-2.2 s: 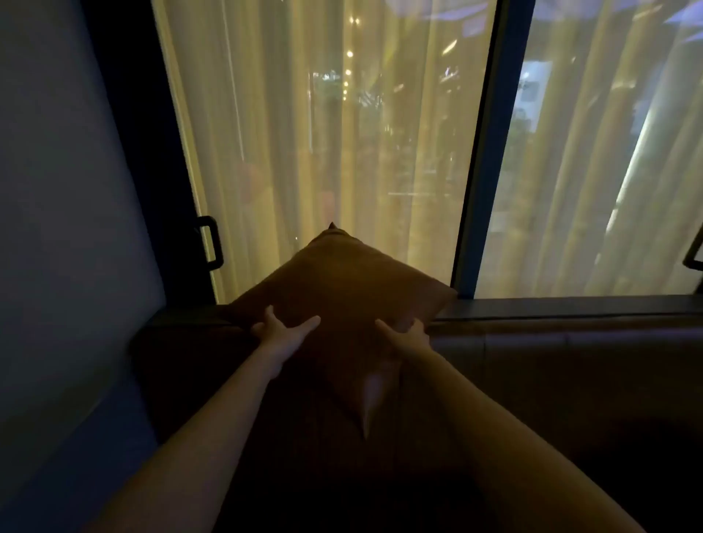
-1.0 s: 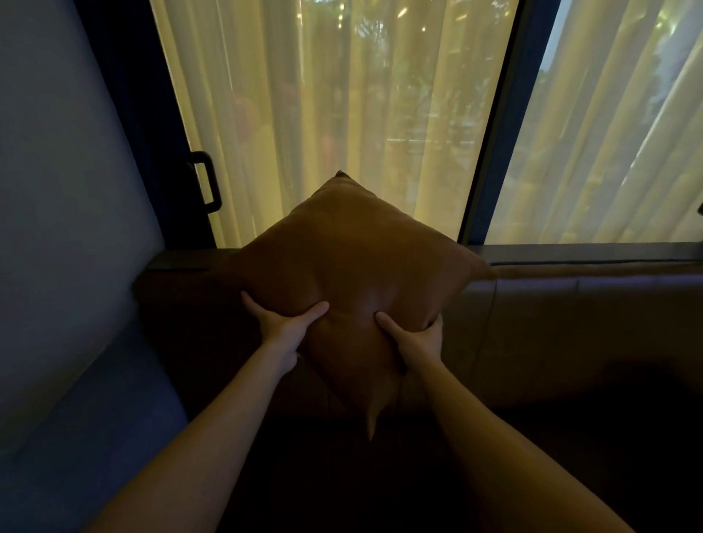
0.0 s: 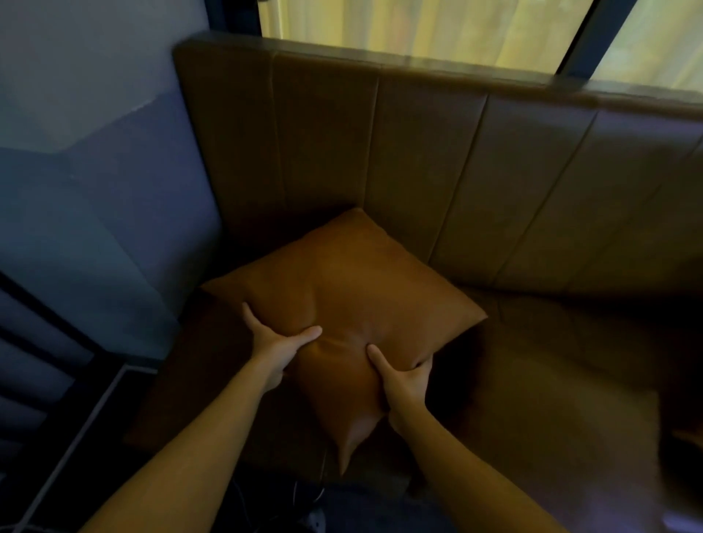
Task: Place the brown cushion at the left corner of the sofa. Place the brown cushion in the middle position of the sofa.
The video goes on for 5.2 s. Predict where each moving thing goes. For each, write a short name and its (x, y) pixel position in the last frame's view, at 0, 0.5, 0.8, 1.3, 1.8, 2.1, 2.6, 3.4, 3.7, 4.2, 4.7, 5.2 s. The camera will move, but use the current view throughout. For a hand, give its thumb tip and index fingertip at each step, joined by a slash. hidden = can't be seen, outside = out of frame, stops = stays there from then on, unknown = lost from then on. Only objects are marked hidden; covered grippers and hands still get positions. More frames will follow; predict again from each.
reddish-brown leather cushion: (345, 313) (345, 338) (344, 338) (336, 333) (336, 333) (336, 333) (336, 333) (336, 333) (336, 333) (336, 333) hidden hidden
dark brown leather cushion: (566, 451) (566, 451) (566, 451) (566, 451) (566, 451) (566, 451) (561, 446) (538, 358) (529, 367) (528, 349) stops
left hand: (320, 330)/(247, 304) (317, 354)/(258, 332) (316, 354)/(260, 332) (397, 299)/(372, 296) (529, 334)/(492, 329) (555, 382)/(500, 360) (560, 398)/(466, 367) (525, 316)/(467, 297) (511, 318)/(467, 300) (606, 321)/(565, 291) outside outside
right hand: (369, 344)/(428, 342) (356, 363)/(411, 364) (362, 365)/(400, 372) (432, 320)/(446, 325) (581, 364)/(582, 372) (626, 427)/(633, 437) (613, 438)/(655, 444) (598, 347)/(633, 356) (592, 346)/(626, 359) (698, 347)/outside outside outside

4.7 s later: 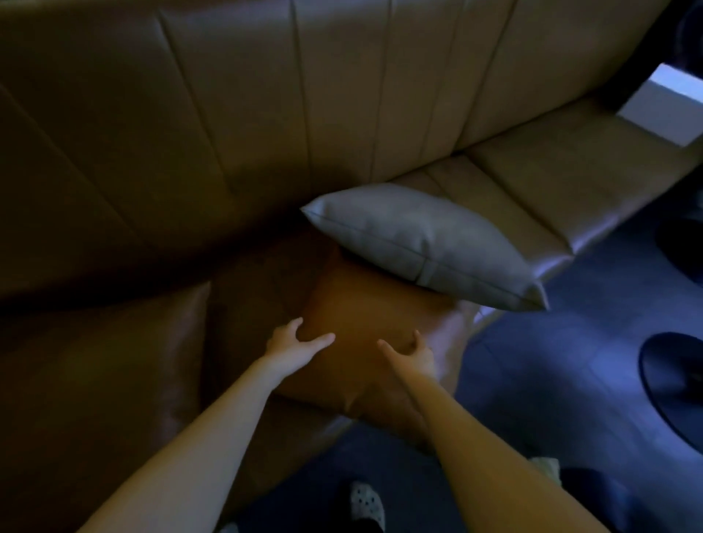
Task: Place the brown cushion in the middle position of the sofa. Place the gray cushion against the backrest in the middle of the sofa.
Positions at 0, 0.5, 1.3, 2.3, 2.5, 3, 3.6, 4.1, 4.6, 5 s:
tan-brown creased leather cushion: (368, 341) (377, 353) (309, 317) (284, 312) stops
gray cushion: (423, 244) (423, 244) (423, 244) (423, 244) (423, 244) (418, 242) (443, 240) (454, 222) (450, 224) (448, 228)
left hand: (333, 332)/(303, 314) (362, 328)/(309, 296) (287, 293)/(242, 257) (341, 218)/(295, 219) (385, 218)/(324, 228) (404, 223)/(331, 233) (433, 217)/(365, 207) (426, 212)/(376, 213) (410, 206)/(363, 215) (424, 198)/(370, 213)
right hand: (378, 338)/(415, 328) (415, 344)/(457, 348) (343, 316)/(382, 313) (378, 225)/(380, 233) (432, 226)/(445, 225) (452, 216)/(462, 224) (475, 201)/(477, 218) (487, 193)/(496, 193) (483, 172)/(491, 182) (472, 177)/(481, 176)

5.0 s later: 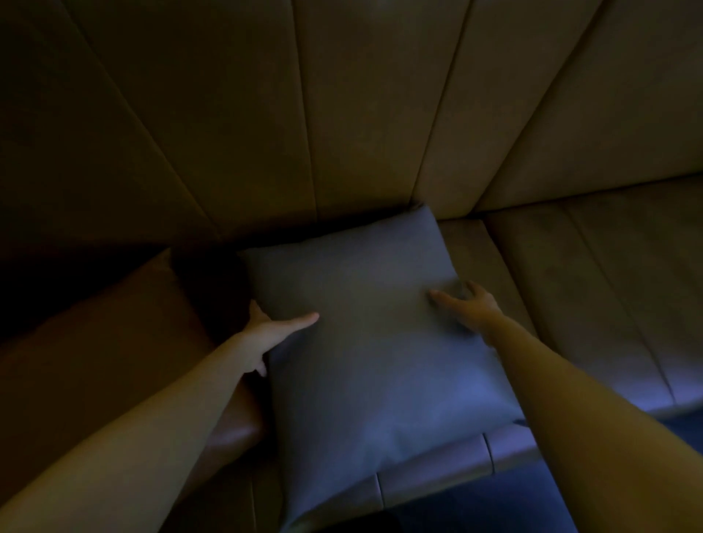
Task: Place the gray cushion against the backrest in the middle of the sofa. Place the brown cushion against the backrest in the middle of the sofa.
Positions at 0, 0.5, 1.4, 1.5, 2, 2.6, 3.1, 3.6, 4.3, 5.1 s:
tan-brown creased leather cushion: (104, 385) (104, 385) (104, 385) (104, 385) (104, 385) (104, 385) (128, 415) (112, 408) (97, 275) (86, 269)
gray cushion: (373, 352) (380, 350) (354, 197) (356, 196) (357, 203) (372, 201) stops
left hand: (320, 315)/(263, 297) (331, 315)/(290, 311) (296, 234)/(222, 182) (298, 233)/(223, 181) (302, 241)/(224, 194) (128, 239)/(48, 225) outside outside outside outside
right hand: (429, 290)/(463, 282) (425, 290)/(453, 280) (430, 216)/(466, 184) (430, 214)/(465, 184) (434, 208)/(463, 180) (257, 218)/(271, 181) (101, 357)/(172, 316) (84, 362)/(193, 302) (132, 264)/(209, 226) outside/(7, 216)

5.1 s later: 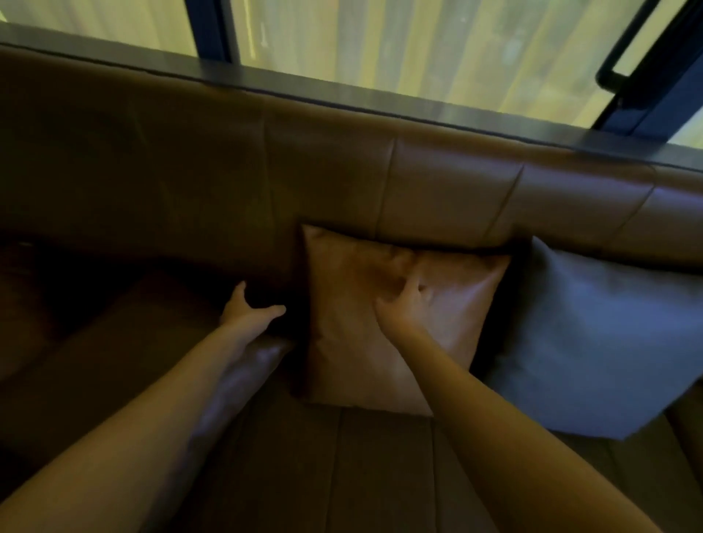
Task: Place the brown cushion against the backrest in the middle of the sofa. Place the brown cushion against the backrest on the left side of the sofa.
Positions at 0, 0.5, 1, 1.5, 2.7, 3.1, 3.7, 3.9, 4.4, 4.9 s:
reddish-brown leather cushion: (22, 313) (22, 313) (22, 313) (22, 313) (22, 313) (22, 313) (22, 313) (22, 313) outside outside
dark brown leather cushion: (126, 390) (126, 390) (140, 389) (151, 385) (218, 300) (222, 302) (257, 300) stops
left hand: (283, 304)/(243, 281) (66, 363)/(16, 398) (46, 392)/outside (45, 394)/outside (139, 238)/(96, 208) (131, 237)/(91, 216) outside outside outside outside
right hand: (377, 298)/(404, 279) (176, 347)/(207, 319) (156, 340)/(213, 299) (151, 330)/(220, 303) (232, 324)/(288, 309) (232, 314)/(282, 313) (89, 262)/(132, 234) outside/(41, 253) outside/(12, 305) outside/(58, 305)

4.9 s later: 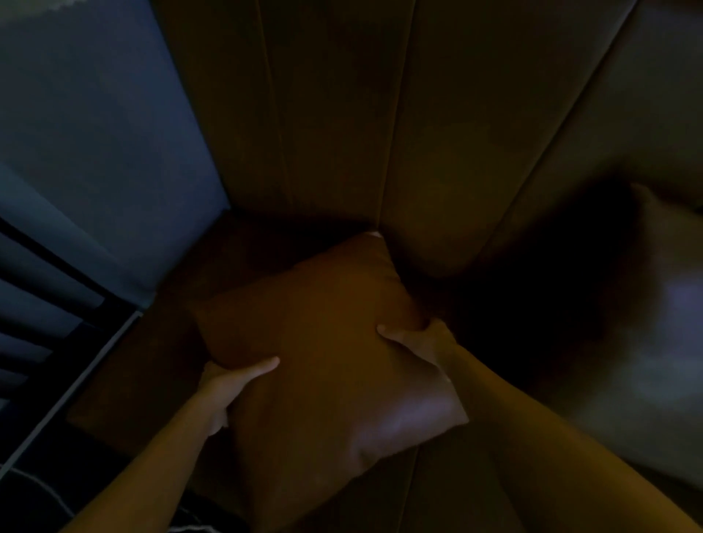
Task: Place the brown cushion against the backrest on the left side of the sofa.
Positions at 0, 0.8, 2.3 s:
reddish-brown leather cushion: (327, 368) (425, 256) (437, 267)
left hand: (281, 360)/(237, 349) (362, 254)/(318, 200) (395, 161)/(352, 148)
right hand: (374, 325)/(427, 319) (492, 310)/(527, 302) (532, 259)/(541, 275)

